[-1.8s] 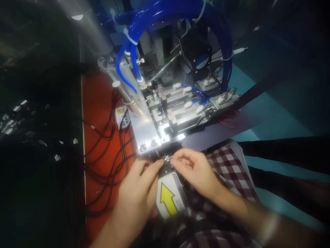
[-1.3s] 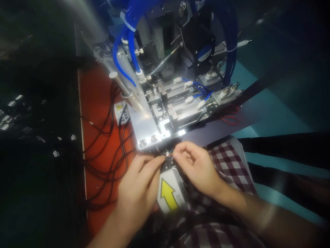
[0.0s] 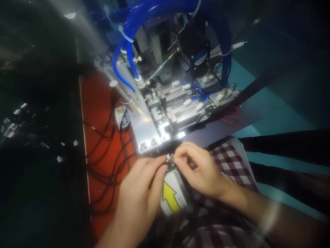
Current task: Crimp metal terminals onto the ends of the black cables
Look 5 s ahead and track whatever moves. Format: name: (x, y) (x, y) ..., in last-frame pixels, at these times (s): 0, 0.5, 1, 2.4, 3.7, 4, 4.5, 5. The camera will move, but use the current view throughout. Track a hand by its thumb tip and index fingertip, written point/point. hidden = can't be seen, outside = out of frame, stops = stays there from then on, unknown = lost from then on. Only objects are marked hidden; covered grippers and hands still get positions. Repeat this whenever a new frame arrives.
black cable with exposed wire ends: (169, 161) (169, 164) (167, 159) (169, 158) (171, 172) (170, 175) (167, 178) (169, 184)
left hand: (161, 170)/(166, 161) (166, 167)/(169, 167) (156, 169)/(163, 163) (155, 171)/(164, 162) (172, 177)/(171, 178) (170, 180)/(169, 179) (167, 182)/(165, 177) (166, 189)/(165, 178)
right hand: (177, 158)/(177, 163) (172, 162)/(175, 167) (173, 158)/(175, 161) (175, 157)/(176, 160) (174, 169)/(176, 176) (174, 173)/(176, 178) (172, 178)/(173, 180) (172, 184)/(174, 183)

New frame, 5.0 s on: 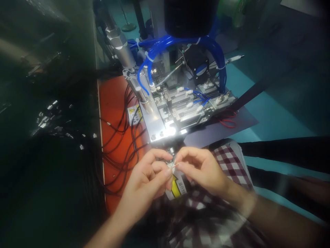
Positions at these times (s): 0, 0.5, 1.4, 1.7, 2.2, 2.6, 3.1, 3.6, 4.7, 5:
black cable with exposed wire ends: (173, 166) (175, 171) (175, 161) (178, 157) (176, 153) (177, 154) (176, 155) (176, 155) (172, 151) (172, 151)
left hand: (171, 168)/(170, 162) (175, 172)/(173, 164) (171, 167)/(175, 166) (177, 157)/(178, 159) (176, 150)/(175, 158) (178, 155)/(174, 156) (174, 152)/(173, 160) (173, 152)/(173, 159) (160, 161)/(168, 154) (158, 161)/(167, 153)
right hand: (176, 166)/(177, 166) (178, 167)/(180, 171) (180, 158)/(182, 166) (178, 155)/(183, 162) (178, 154)/(181, 161) (179, 156)/(180, 161) (179, 156)/(181, 161) (179, 156)/(181, 162) (177, 149)/(179, 153) (178, 149)/(178, 153)

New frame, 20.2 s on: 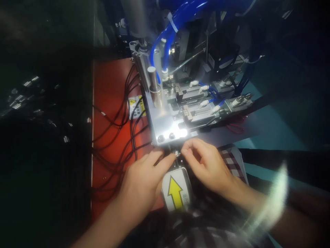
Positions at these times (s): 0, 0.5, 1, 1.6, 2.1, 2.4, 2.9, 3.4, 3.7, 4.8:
right hand: (185, 151)/(184, 155) (186, 153)/(185, 155) (184, 151)/(183, 156) (186, 149)/(184, 154) (184, 152)/(184, 158) (182, 148)/(182, 154) (181, 152)/(181, 155) (183, 152)/(183, 157) (181, 151)/(182, 158) (190, 157)/(184, 152)

